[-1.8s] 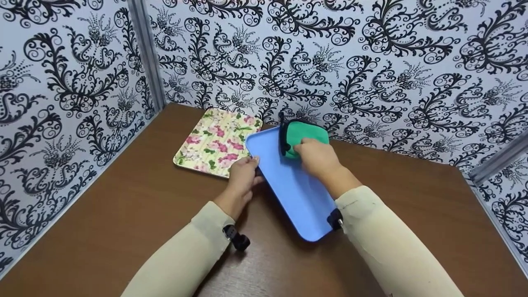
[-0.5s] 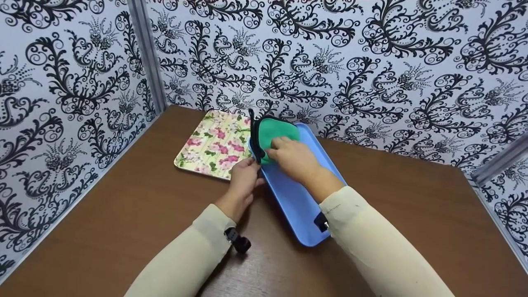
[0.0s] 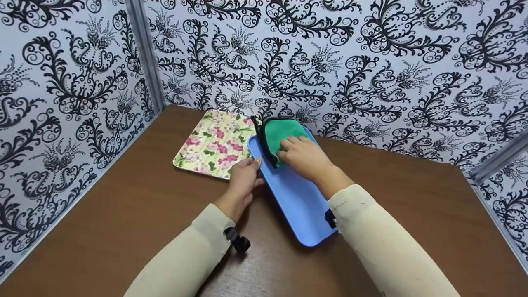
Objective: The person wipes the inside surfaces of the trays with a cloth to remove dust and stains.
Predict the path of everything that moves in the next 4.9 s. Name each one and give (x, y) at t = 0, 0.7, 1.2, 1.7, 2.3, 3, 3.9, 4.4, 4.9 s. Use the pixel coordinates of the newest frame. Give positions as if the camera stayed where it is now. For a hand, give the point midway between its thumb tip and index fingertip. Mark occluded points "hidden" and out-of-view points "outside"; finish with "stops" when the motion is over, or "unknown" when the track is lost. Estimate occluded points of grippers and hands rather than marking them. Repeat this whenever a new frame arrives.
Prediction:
green cloth with black trim: (282, 140) (301, 139) (306, 139) (296, 144) (281, 148) (278, 154) (299, 152) (303, 150) (299, 155)
right hand: (285, 159) (302, 156) (309, 157) (300, 163) (286, 169) (279, 174) (302, 169) (307, 168) (299, 177)

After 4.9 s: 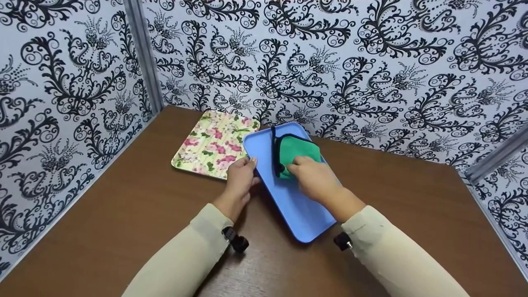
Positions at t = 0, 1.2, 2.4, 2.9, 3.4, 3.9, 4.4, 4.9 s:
green cloth with black trim: (297, 155) (286, 163) (313, 159) (308, 163) (297, 169) (293, 176) (296, 181) (307, 177)
right hand: (297, 177) (292, 185) (315, 177) (309, 185) (299, 192) (296, 198) (302, 204) (314, 199)

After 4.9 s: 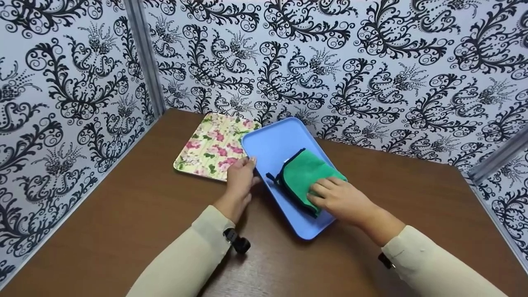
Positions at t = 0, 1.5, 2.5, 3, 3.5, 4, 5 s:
green cloth with black trim: (309, 178) (326, 179) (309, 195) (318, 195) (335, 183) (345, 175) hidden
right hand: (315, 200) (329, 199) (312, 217) (324, 217) (341, 204) (352, 197) unknown

